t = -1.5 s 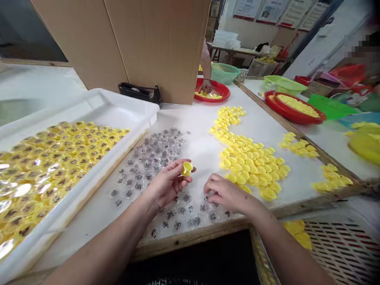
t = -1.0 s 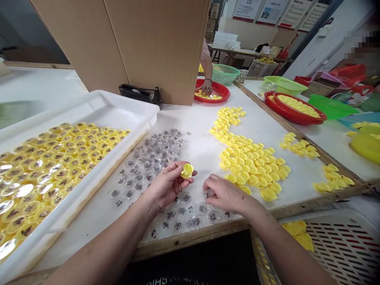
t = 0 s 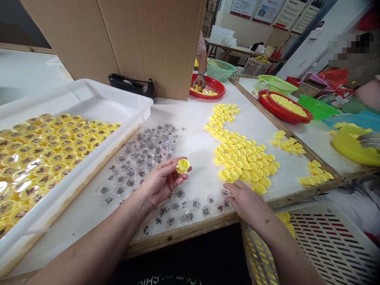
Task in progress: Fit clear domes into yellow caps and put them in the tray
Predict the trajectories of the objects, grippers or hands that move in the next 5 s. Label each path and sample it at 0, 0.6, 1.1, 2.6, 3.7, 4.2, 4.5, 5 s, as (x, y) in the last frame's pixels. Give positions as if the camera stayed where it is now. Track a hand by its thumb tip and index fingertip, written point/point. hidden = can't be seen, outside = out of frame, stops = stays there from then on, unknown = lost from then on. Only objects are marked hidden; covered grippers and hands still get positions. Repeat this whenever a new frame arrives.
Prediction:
yellow cap: (183, 166) (186, 169) (188, 177) (192, 178) (89, 95) (121, 119) stops
clear printed dome: (226, 192) (212, 187) (192, 175) (193, 179) (91, 95) (121, 119) stops
left hand: (178, 164)/(185, 160) (182, 167)/(188, 162) (189, 171)/(193, 170) (199, 183)/(199, 176) (103, 97)/(98, 96) (127, 117)/(125, 118) (125, 114)/(123, 116) (145, 127)/(143, 124)
right hand: (231, 195)/(227, 194) (211, 185)/(211, 180) (197, 173)/(194, 168) (199, 184)/(194, 176) unknown

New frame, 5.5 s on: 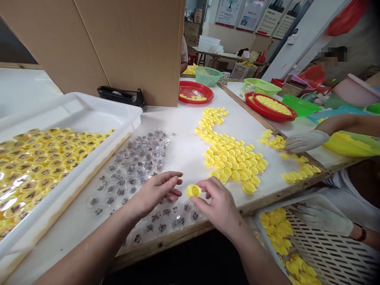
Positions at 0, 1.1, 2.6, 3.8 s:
yellow cap: (194, 191) (159, 175) (162, 177) (166, 181)
clear printed dome: hidden (180, 186) (164, 176) (170, 181)
left hand: (179, 179)/(183, 177) (162, 171)/(164, 171) (160, 168)/(168, 168) (168, 179)/(171, 173)
right hand: (196, 196)/(197, 189) (180, 193)/(175, 190) (173, 179)/(163, 170) (174, 183)/(167, 178)

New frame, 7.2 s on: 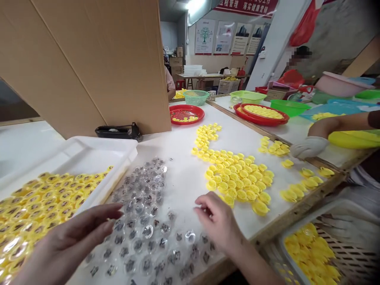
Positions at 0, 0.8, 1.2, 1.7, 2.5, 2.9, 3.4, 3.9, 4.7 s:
yellow cap: (212, 185) (162, 214) (142, 207) (147, 212) (153, 222) (154, 225) (156, 223) (155, 224) (151, 223)
clear printed dome: hidden hidden (167, 214) (175, 213) (159, 218) (158, 222) (161, 219) (161, 222) (156, 223)
right hand: (201, 209)/(198, 208) (169, 215)/(167, 208) (179, 214)/(164, 215) (175, 207)/(173, 206) (159, 220)/(156, 211) (163, 228)/(150, 221) (163, 227)/(158, 214) stops

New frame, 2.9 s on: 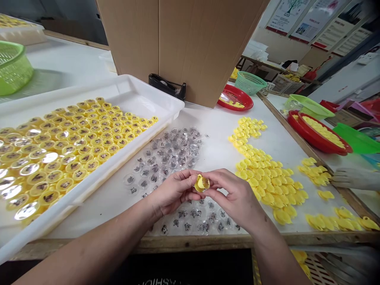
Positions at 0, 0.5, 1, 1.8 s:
left hand: (201, 177)/(204, 179) (201, 179)/(204, 174) (204, 183)/(205, 175) (207, 183)/(201, 173)

